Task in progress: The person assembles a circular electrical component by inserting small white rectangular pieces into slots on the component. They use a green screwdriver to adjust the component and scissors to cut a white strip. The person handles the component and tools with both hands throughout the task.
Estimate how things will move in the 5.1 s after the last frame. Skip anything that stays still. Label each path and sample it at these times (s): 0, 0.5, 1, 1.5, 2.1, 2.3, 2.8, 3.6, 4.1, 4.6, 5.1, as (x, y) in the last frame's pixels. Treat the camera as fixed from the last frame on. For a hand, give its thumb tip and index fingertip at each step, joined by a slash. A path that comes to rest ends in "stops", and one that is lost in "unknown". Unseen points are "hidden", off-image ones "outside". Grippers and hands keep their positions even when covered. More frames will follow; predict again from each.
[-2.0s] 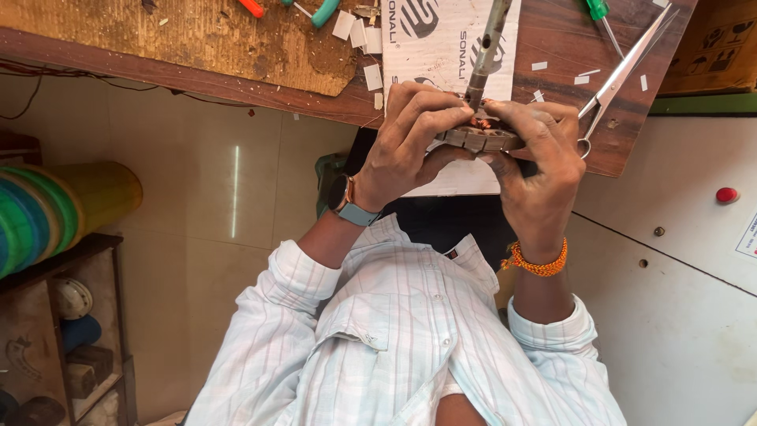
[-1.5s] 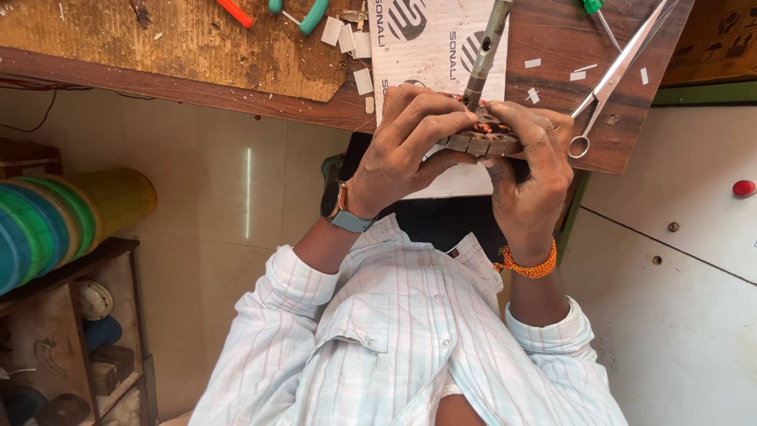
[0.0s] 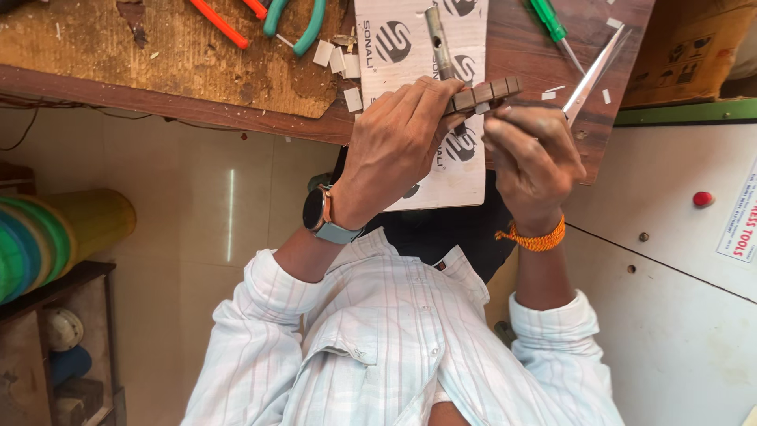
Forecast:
round motor stator with shaft: (461, 102) (450, 89) (453, 99) (460, 107) (464, 109) (463, 109) (454, 112) (459, 119) (459, 131) (456, 130) (456, 138)
left hand: (459, 121)/(456, 85) (455, 100)/(440, 87) (449, 111)/(449, 91) (454, 114)/(467, 83) (453, 114)/(463, 99) (453, 119)/(458, 103) (452, 125)/(449, 98) (441, 139)/(462, 103) (451, 148)/(463, 111) (452, 151)/(447, 94) (461, 158)/(449, 121)
right hand: (483, 131)/(496, 125) (476, 93)/(484, 91) (481, 109)/(488, 109) (498, 109)/(503, 111) (500, 108)/(513, 111) (499, 113)/(512, 115) (485, 123)/(506, 118) (475, 136)/(486, 104) (470, 144)/(480, 111) (465, 148)/(482, 110) (453, 160)/(479, 123)

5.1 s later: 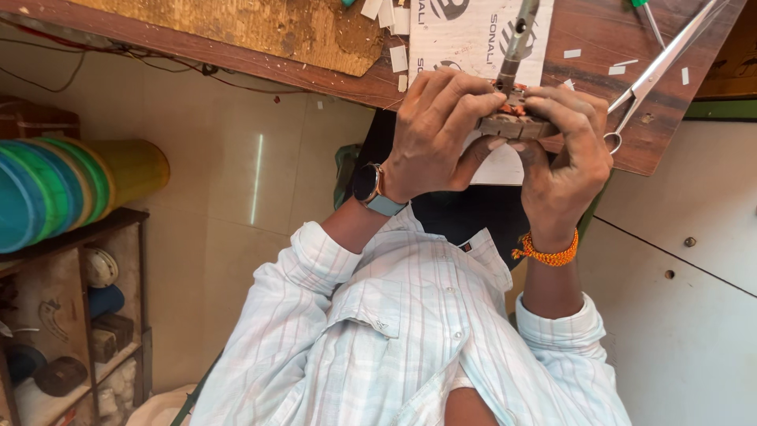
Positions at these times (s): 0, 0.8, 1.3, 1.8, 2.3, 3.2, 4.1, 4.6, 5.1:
round motor stator with shaft: (504, 116) (508, 102) (515, 104) (517, 89) (514, 74) (513, 115) (506, 111) (512, 58) (504, 57)
green-handled screwdriver: (639, 2) (639, 2) (639, 2) (639, 2) (639, 2) (639, 2) (639, 2) outside (667, 75)
left hand: (506, 138)/(499, 96) (496, 148)/(511, 107) (500, 147)/(520, 100) (513, 121)/(522, 71) (515, 92)/(527, 37) (491, 139)/(522, 95) (502, 138)/(501, 101) (491, 82)/(513, 24) (512, 83)/(518, 32)
right hand: (497, 139)/(531, 101) (515, 134)/(537, 116) (526, 131)/(544, 111) (535, 107)/(556, 82) (558, 103)/(550, 84) (510, 138)/(564, 99) (514, 141)/(537, 114) outside (668, 89)/(728, 47)

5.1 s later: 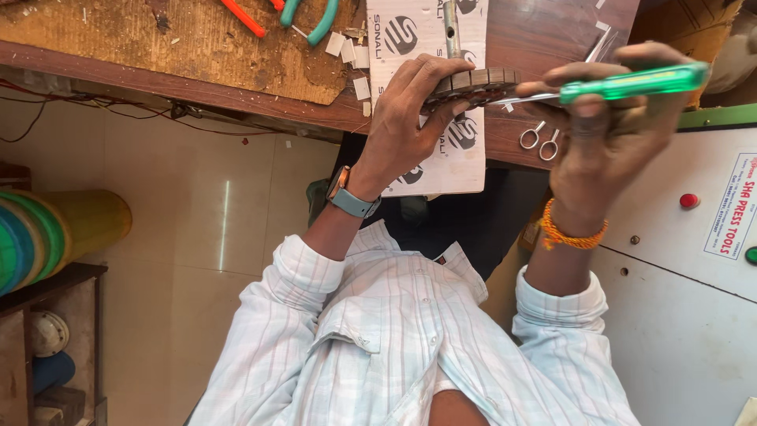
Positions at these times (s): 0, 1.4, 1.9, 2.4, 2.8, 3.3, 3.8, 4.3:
round motor stator with shaft: (461, 86) (468, 112) (478, 130) (482, 127) (479, 124) (477, 117) (443, 76) (445, 89)
green-handled screwdriver: (589, 91) (572, 141) (569, 177) (553, 176) (546, 151) (541, 124) (583, 106) (525, 76)
left hand: (470, 107)/(470, 66) (468, 133)/(466, 64) (477, 172)/(478, 90) (471, 163)/(504, 126) (474, 155)/(502, 118) (474, 151)/(500, 110) (442, 98)/(439, 45) (442, 106)/(449, 62)
right hand: (590, 99)/(627, 67) (559, 146)/(577, 124) (571, 178)/(610, 165) (545, 176)/(581, 170) (538, 141)/(564, 135) (539, 132)/(568, 112) (591, 111)/(618, 82) (518, 80)/(549, 49)

